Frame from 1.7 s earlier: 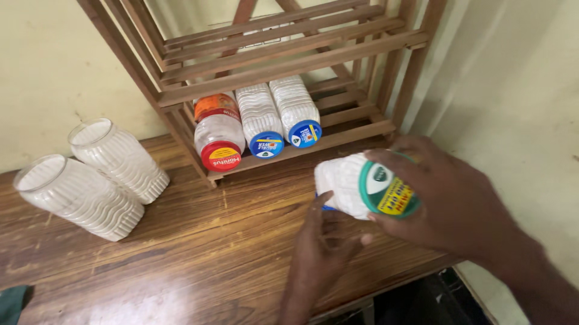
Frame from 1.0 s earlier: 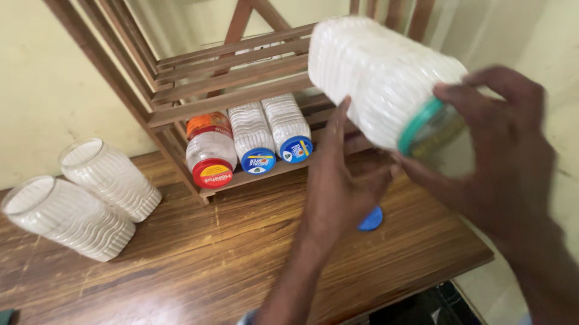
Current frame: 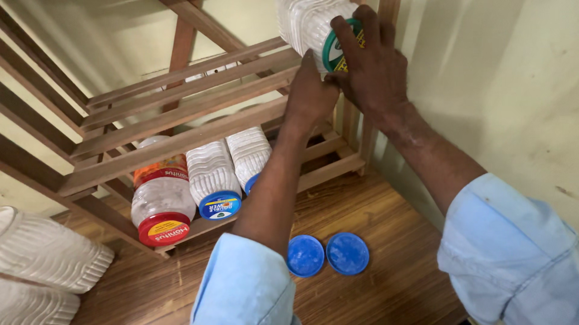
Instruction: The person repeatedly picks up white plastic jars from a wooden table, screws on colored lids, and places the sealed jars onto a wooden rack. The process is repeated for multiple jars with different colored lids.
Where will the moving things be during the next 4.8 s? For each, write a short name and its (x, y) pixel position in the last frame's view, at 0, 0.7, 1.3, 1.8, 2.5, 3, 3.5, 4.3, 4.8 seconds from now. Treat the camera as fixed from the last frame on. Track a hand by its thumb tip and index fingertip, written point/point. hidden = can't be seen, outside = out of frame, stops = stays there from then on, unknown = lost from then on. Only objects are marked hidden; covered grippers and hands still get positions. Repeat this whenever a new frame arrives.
white ribbed jar with green lid: (318, 29) (305, 95) stops
white ribbed plastic jar: (32, 305) (32, 305) (32, 305) (15, 319) (204, 279) (202, 277) (202, 273) (203, 279) (206, 279)
blue jar lid: (347, 254) (347, 254) (347, 254) (347, 254) (343, 257) (349, 252) (225, 254) (163, 274) (162, 279)
left hand: (333, 76)/(311, 46) (264, 185)/(241, 150) outside outside (234, 315)/outside (234, 314)/outside (232, 317)/outside (208, 316)/outside (211, 318)/outside
right hand: (333, 83)/(335, 21) (283, 206)/(279, 165) outside outside (329, 288)/(328, 244) (343, 283)/(347, 237) (223, 316)/(190, 243) outside/(119, 281) outside/(100, 307)

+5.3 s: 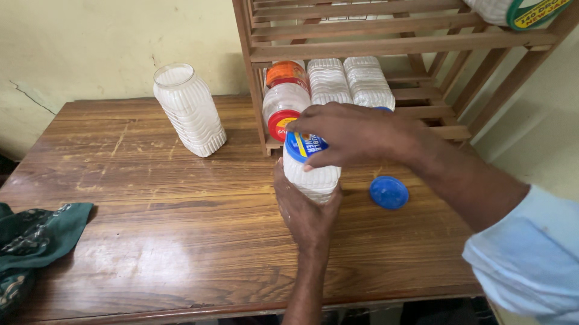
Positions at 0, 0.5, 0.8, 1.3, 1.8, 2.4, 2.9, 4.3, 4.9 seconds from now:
white ribbed plastic jar: (312, 174) (314, 174) (313, 174) (311, 176) (309, 176) (310, 178) (391, 95) outside outside
blue jar lid: (308, 144) (313, 144) (309, 143) (309, 145) (308, 144) (311, 146) (465, 113) outside (472, 7)
left hand: (336, 181)/(280, 161) (338, 182)/(281, 159) (337, 181)/(280, 159) (337, 185)/(279, 160) (338, 185)/(279, 161) (342, 189)/(284, 164) (435, 172)/(391, 100) (460, 4)/outside (384, 99)/(370, 69)
right hand: (310, 172)/(291, 136) (324, 173)/(277, 137) (300, 167)/(311, 125) (305, 164)/(315, 124) (303, 166)/(317, 123) (310, 176)/(312, 124) (449, 159)/(485, 54) (473, 39)/outside (398, 180)/(406, 143)

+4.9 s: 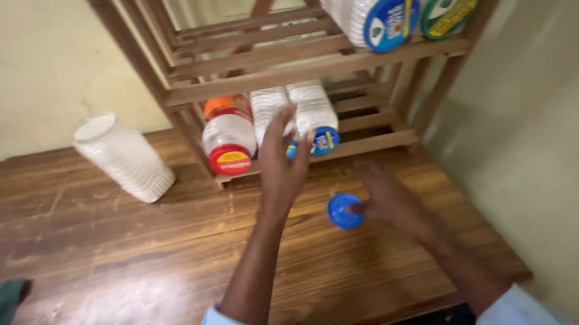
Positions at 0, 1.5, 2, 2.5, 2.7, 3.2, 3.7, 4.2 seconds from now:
white ribbed plastic jar: (125, 158) (139, 174) (212, 225) (251, 228) (249, 232) (254, 232) stops
blue jar lid with tape strip: (346, 210) (237, 234) (266, 221) (256, 198) (250, 197) (236, 204) stops
left hand: (310, 136)/(290, 107) (155, 188)/(105, 173) (230, 253)/(177, 225) (272, 261)/(216, 225) (264, 255)/(200, 220) (265, 255)/(212, 217) stops
right hand: (346, 208)/(349, 169) (233, 256)/(224, 213) (261, 250)/(256, 196) (251, 241)/(241, 168) (246, 234)/(227, 179) (233, 243)/(210, 193) (247, 239)/(204, 203) (211, 237)/(228, 193)

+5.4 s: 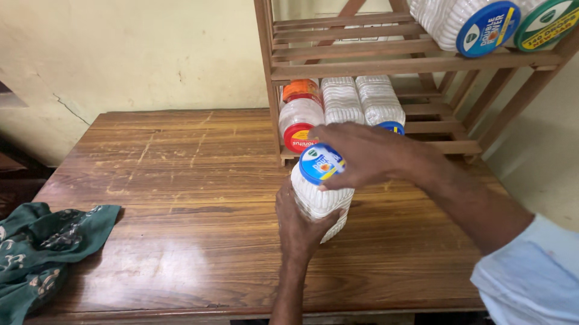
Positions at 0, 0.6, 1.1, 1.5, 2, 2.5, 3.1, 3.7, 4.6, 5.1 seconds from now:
white ribbed plastic jar: (322, 196) (322, 194) (321, 196) (327, 197) (347, 182) outside outside outside (404, 21) (404, 21)
blue jar lid with tape strip: (323, 164) (322, 163) (324, 165) (327, 167) (375, 168) (480, 30) (430, 26) (431, 22) (424, 31) (424, 31)
left hand: (341, 212)/(296, 174) (339, 212)/(294, 174) (342, 213)/(298, 174) (343, 215)/(302, 175) (363, 216)/(313, 153) (403, 79)/(375, 21) (416, 32)/(385, 6) (415, 23)/(404, 1) (332, 223)/(318, 203) (319, 269)/(308, 251)
right hand: (321, 190)/(311, 144) (324, 187)/(322, 136) (323, 194)/(322, 139) (325, 195)/(325, 141) (368, 206)/(368, 126) (427, 79)/outside (411, 49)/outside (420, 55)/outside (371, 265)/(370, 240) (344, 301)/(344, 281)

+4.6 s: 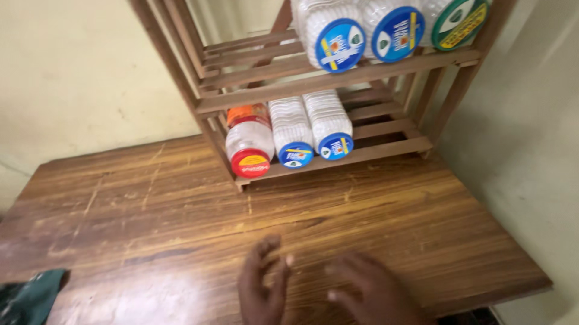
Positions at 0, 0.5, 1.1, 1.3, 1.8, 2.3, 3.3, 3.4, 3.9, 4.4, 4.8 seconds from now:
white ribbed plastic jar: (327, 116) (327, 116) (327, 116) (327, 116) (327, 116) (333, 121) (245, 255) (247, 253) (251, 254) (255, 254) (249, 254)
blue jar lid: (336, 146) (336, 146) (336, 146) (336, 146) (336, 146) (347, 146) (257, 241) (259, 236) (252, 250) (246, 261) (267, 255)
left hand: (287, 260)/(271, 240) (288, 305)/(275, 287) (267, 217)/(242, 198) (261, 195)/(233, 178) (283, 208)/(257, 192) (312, 234)/(300, 214) (289, 267)/(224, 230) (282, 265)/(217, 235) (288, 273)/(232, 231) (289, 274)/(226, 232) (279, 274)/(223, 234)
right hand: (334, 297)/(332, 268) outside/(314, 315) (278, 206)/(264, 180) (262, 180)/(243, 156) (328, 162)/(341, 122) (338, 159)/(348, 129) (246, 257)/(251, 199) (244, 253)/(254, 194) (273, 278)/(238, 228) (261, 293)/(238, 211) (294, 271)/(274, 216)

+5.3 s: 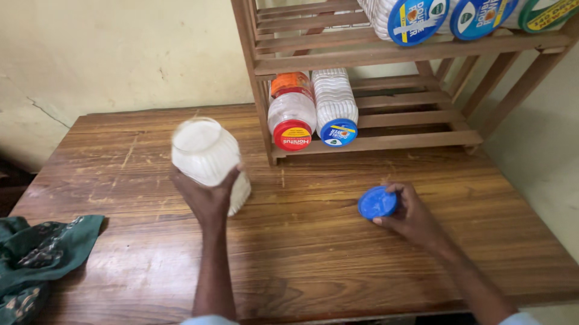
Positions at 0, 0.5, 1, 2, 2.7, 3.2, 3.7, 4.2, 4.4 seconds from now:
white ribbed plastic jar: (211, 164) (209, 152) stops
white ribbed plastic jar: (334, 97) (334, 97) (334, 97) (349, 218) (331, 230) (338, 228) (344, 230) (339, 227) (308, 227)
blue jar lid: (338, 133) (338, 133) (338, 133) (380, 198) (351, 200) (360, 197) (371, 204) (383, 204) (395, 187)
left hand: (242, 167)/(179, 155) (238, 154)/(179, 144) (245, 175)/(171, 170) (385, 257)/(333, 182) (352, 260)/(318, 192) (357, 263)/(323, 195) (363, 267)/(330, 197) (359, 264)/(321, 195) (328, 257)/(284, 197)
right hand: (376, 219)/(387, 191) (373, 209)/(385, 170) (317, 144)/(337, 110) (374, 220)/(360, 173) (336, 226)/(330, 175) (349, 237)/(339, 167) (361, 244)/(339, 181) (384, 251)/(356, 189) (397, 223)/(391, 160)

